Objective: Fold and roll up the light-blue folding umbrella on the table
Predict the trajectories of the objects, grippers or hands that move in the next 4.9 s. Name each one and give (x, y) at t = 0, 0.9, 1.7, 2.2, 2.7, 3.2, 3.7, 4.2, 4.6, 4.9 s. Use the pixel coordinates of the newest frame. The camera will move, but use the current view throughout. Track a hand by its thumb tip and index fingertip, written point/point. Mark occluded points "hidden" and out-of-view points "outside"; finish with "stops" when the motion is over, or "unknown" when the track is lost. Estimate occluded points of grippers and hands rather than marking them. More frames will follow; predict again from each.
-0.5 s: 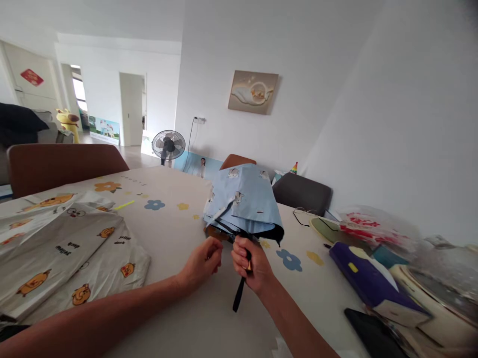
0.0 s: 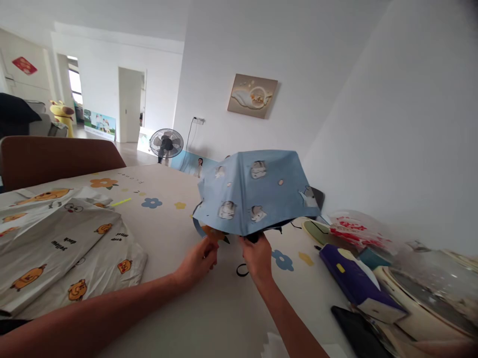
light-blue folding umbrella: (252, 195) (234, 206) (207, 202) (264, 203) (246, 211) (237, 220) (243, 230) (243, 227) stops
right hand: (241, 233)/(244, 236) (235, 243)/(235, 247) (221, 248)/(227, 247) (248, 238)/(256, 247) (218, 252)/(220, 262) (220, 249)/(221, 256) (226, 244)/(229, 249) (233, 239)/(228, 245) (243, 236)/(229, 241) (242, 235)/(230, 243)

